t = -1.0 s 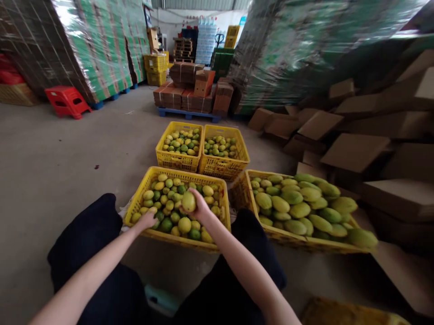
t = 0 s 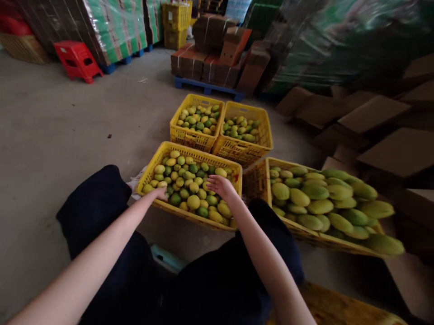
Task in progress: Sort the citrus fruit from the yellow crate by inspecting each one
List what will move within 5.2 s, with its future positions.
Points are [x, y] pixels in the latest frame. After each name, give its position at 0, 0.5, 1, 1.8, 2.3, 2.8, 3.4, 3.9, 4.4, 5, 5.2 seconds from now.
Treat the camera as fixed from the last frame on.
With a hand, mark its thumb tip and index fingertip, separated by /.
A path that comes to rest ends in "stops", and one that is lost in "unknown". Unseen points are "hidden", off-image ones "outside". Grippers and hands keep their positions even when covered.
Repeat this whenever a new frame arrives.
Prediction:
small dark green citrus: hidden [204, 185] [222, 180] [215, 174] [213, 166] [211, 160] [212, 157] [214, 155] [208, 152] [201, 149] [202, 152]
pale green citrus: hidden hidden hidden [184, 168] [203, 154] [196, 160] [195, 149] [193, 149] [202, 166] [222, 157] [218, 160]
left hand: [168, 199]/[169, 194] [184, 175]/[181, 175] [166, 199]/[173, 191] [186, 177]/[185, 165] [206, 156]/[204, 154] [204, 168]/[204, 155] [204, 158]/[203, 146] [200, 158]/[203, 143] [201, 155]/[204, 149] [205, 159]/[202, 144] [206, 163]/[203, 146]
right hand: [213, 178]/[211, 176] [204, 173]/[200, 175] [225, 171]/[224, 171] [217, 169]/[213, 169] [217, 155]/[207, 164] [215, 155]/[209, 155] [202, 162]/[213, 151] [208, 157]/[216, 147] [192, 171]/[200, 155] [208, 162]/[221, 150] [208, 162]/[218, 153]

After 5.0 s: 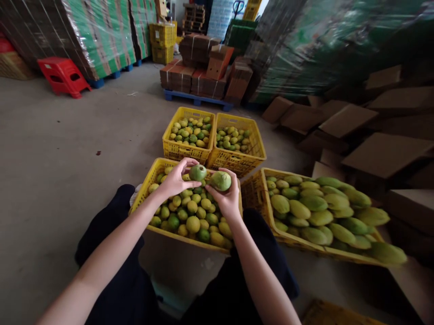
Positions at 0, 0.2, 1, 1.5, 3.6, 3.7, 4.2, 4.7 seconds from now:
small dark green citrus: [197, 172] [199, 177] [186, 185] [184, 185] hidden hidden hidden hidden
pale green citrus: [220, 181] [217, 184] [214, 190] [213, 192] hidden hidden hidden hidden
left hand: [203, 184]/[198, 166] [204, 189]/[199, 169] [186, 171]/[190, 165] [182, 169]/[192, 161] [163, 216]/[161, 212] [159, 217]/[158, 214] [164, 193]/[164, 187] unknown
right hand: [206, 187]/[219, 173] [206, 187]/[216, 176] [218, 180]/[215, 176] [219, 182]/[215, 180] [275, 157]/[269, 152] [245, 179]/[243, 172] [233, 183]/[233, 177] [238, 188]/[239, 184]

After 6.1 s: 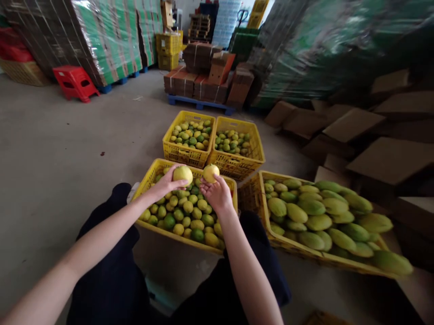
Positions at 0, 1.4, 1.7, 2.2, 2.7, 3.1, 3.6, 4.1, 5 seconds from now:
small yellow lemon: [211, 172] [208, 177] [209, 180] [195, 171] [183, 162] [186, 167] [188, 170] [184, 171] [172, 177]
large yellow-green lemon: [182, 175] [184, 181] [182, 183] [184, 187] [207, 177] [207, 175] [206, 176] [201, 178] [203, 180]
left hand: [191, 181]/[188, 165] [184, 168]/[190, 171] [182, 170]/[185, 172] [181, 174]/[184, 177] [180, 158]/[186, 156] [193, 175]/[186, 158] [195, 178]/[192, 161] [185, 175]/[188, 161] [169, 169]/[175, 168]
right hand: [211, 173]/[207, 175] [213, 170]/[207, 172] [212, 170]/[208, 171] [175, 192]/[179, 176] [194, 182]/[208, 168] [197, 178]/[212, 164] [202, 180]/[210, 165] [199, 184]/[202, 168] [210, 172]/[203, 173]

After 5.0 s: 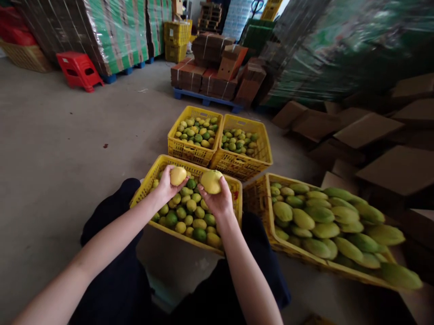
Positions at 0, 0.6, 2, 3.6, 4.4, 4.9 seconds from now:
small yellow lemon: [178, 175] [189, 168] [192, 169] hidden hidden hidden
large yellow-green lemon: [211, 181] [207, 178] [217, 174] [231, 189] [225, 177] hidden
left hand: [175, 167]/[181, 166] [185, 164]/[193, 159] [188, 168]/[195, 161] [185, 192]/[180, 189] [153, 216]/[154, 213] [156, 213]/[155, 211]
right hand: [220, 173]/[211, 174] [215, 171]/[208, 173] [212, 182]/[224, 167] [236, 181]/[231, 180] [231, 169]/[225, 169] [212, 198]/[210, 199]

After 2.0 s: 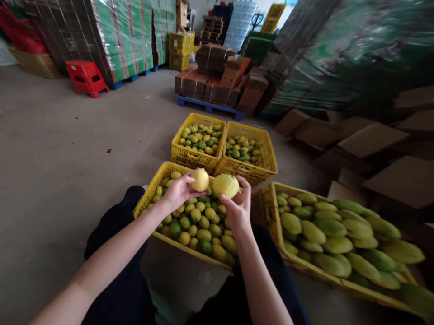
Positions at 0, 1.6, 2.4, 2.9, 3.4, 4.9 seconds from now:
large yellow-green lemon: [225, 186] [239, 201] [231, 188] hidden hidden hidden
left hand: [195, 180]/[202, 171] [190, 203]/[184, 199] [156, 226]/[156, 223] [158, 223]/[157, 220] [166, 211]/[160, 213] [179, 233]/[177, 225]
right hand: [220, 194]/[232, 178] [243, 193]/[238, 192] [237, 179]/[231, 179] [217, 209]/[215, 210] [210, 205]/[208, 203] [240, 195]/[239, 195]

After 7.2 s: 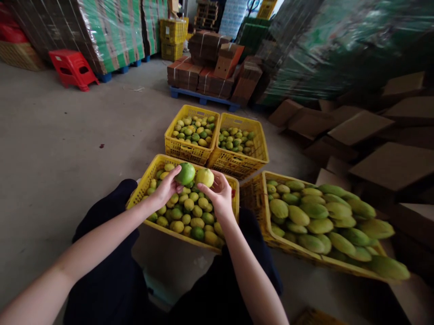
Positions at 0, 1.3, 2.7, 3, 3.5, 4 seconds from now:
oval yellow lemon: [204, 178] [198, 185] [204, 190] [205, 188] [193, 183] [182, 178]
round bright green citrus: [185, 173] [178, 172] [181, 181] [184, 181] [182, 186] [206, 182]
left hand: [179, 163]/[187, 173] [173, 165]/[186, 171] [179, 169]/[184, 165] [183, 167]/[186, 165] [184, 172]/[193, 170] [182, 166]/[186, 166]
right hand: [198, 184]/[208, 173] [202, 183]/[202, 180] [213, 180]/[211, 177] [215, 178]/[212, 177] [177, 190]/[182, 179] [206, 180]/[211, 177]

